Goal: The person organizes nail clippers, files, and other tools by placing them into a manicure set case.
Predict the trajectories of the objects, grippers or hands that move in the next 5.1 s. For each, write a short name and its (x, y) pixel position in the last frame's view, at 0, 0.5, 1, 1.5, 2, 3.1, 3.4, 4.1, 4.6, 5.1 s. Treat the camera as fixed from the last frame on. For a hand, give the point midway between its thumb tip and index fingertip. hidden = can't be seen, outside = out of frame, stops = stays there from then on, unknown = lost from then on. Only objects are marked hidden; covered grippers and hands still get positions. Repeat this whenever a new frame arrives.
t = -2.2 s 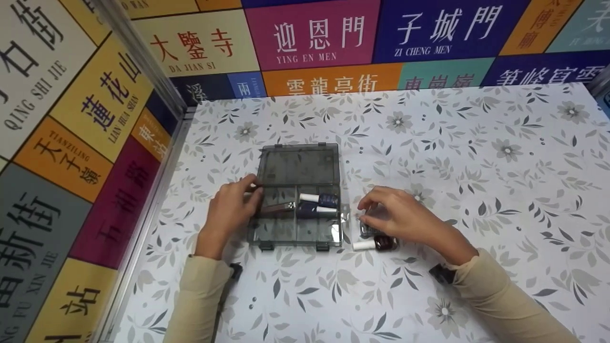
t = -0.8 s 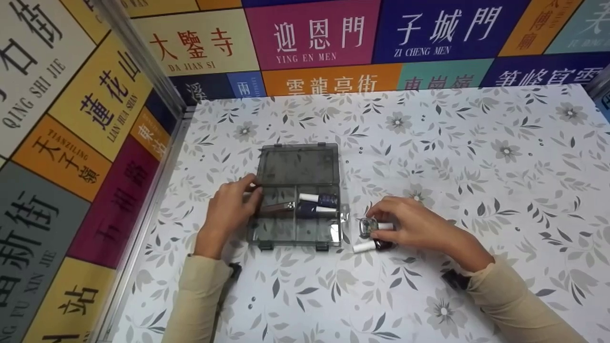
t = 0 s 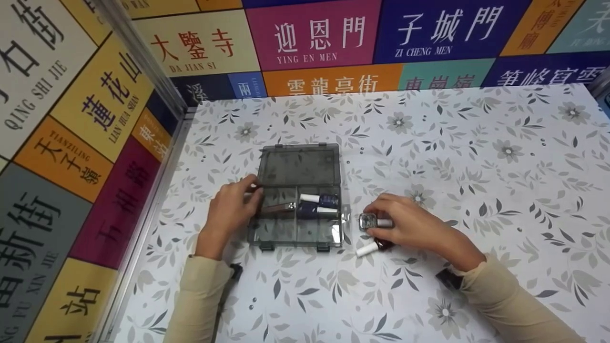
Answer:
gray nail polish bottle with white cap: (375, 222) (373, 221) (366, 217) (357, 217) (345, 216) (327, 215) (323, 217) (319, 220) (316, 222) (315, 228)
right hand: (372, 219) (368, 218) (362, 214) (353, 213) (341, 213) (322, 212) (320, 214) (316, 218) (315, 221) (316, 223)

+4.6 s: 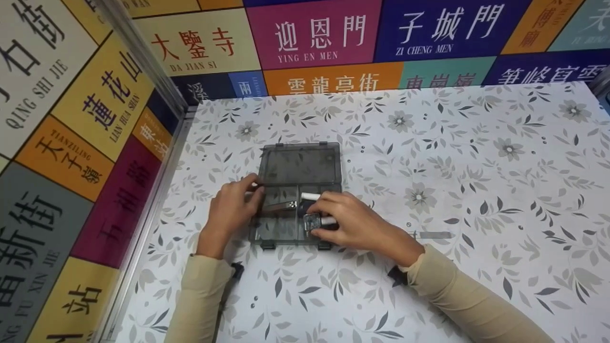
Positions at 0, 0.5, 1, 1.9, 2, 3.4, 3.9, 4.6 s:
right hand: (316, 220) (318, 221) (332, 218) (366, 224) (369, 225) (386, 237) (385, 237) (386, 232)

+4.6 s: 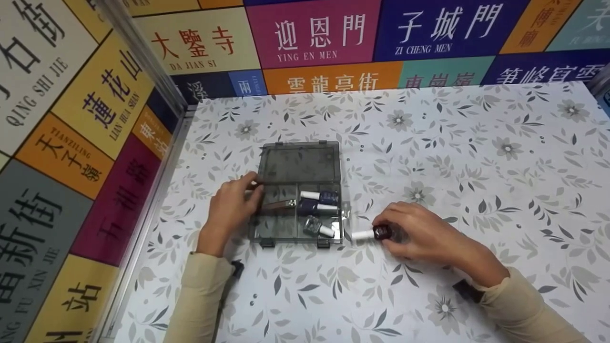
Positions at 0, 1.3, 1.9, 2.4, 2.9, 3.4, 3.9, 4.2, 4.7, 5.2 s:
dark red nail polish bottle with white cap: (373, 233) (347, 223) (333, 224) (327, 226) (322, 228) (319, 232) stops
right hand: (385, 231) (360, 222) (347, 222) (340, 225) (334, 226) (331, 227) (338, 221) (342, 219) (353, 218) (372, 214)

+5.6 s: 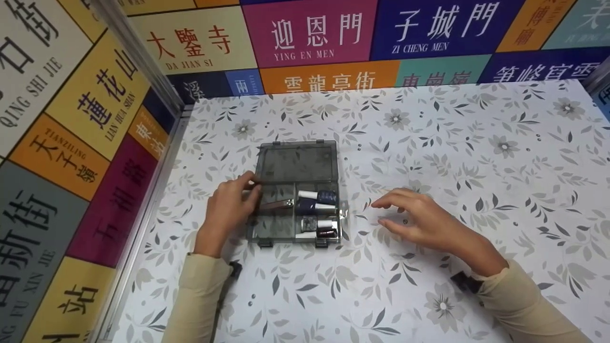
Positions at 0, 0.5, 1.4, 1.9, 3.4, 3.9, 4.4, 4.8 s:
thin metal nail file: (429, 232) (429, 232) (429, 232) (426, 231) (422, 234) (418, 231) (412, 225) (397, 220)
right hand: (382, 211) (399, 209) (420, 222) (427, 227) (428, 229) (426, 229) (419, 220) (407, 217)

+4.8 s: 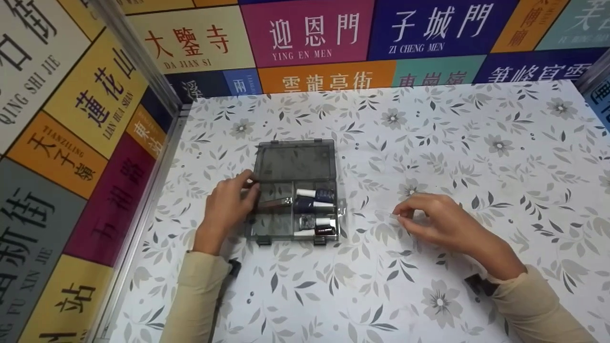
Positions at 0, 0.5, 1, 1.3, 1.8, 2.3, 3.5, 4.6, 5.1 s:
thin metal nail file: (395, 215) (381, 212) (363, 212) (354, 211) (342, 213) (334, 216) (316, 216) (291, 220) (284, 225)
right hand: (404, 214) (391, 212) (373, 210) (364, 210) (351, 212) (344, 215) (325, 213) (300, 215) (295, 220)

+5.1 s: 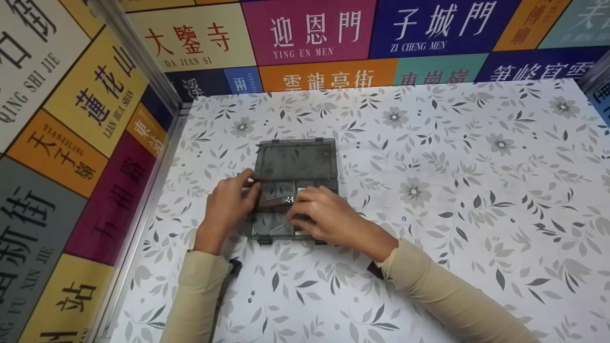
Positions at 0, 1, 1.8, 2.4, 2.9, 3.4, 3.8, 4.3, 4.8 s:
right hand: (296, 219) (297, 211) (297, 215) (332, 200) (364, 198) (380, 214) (392, 231) (400, 247) (401, 245)

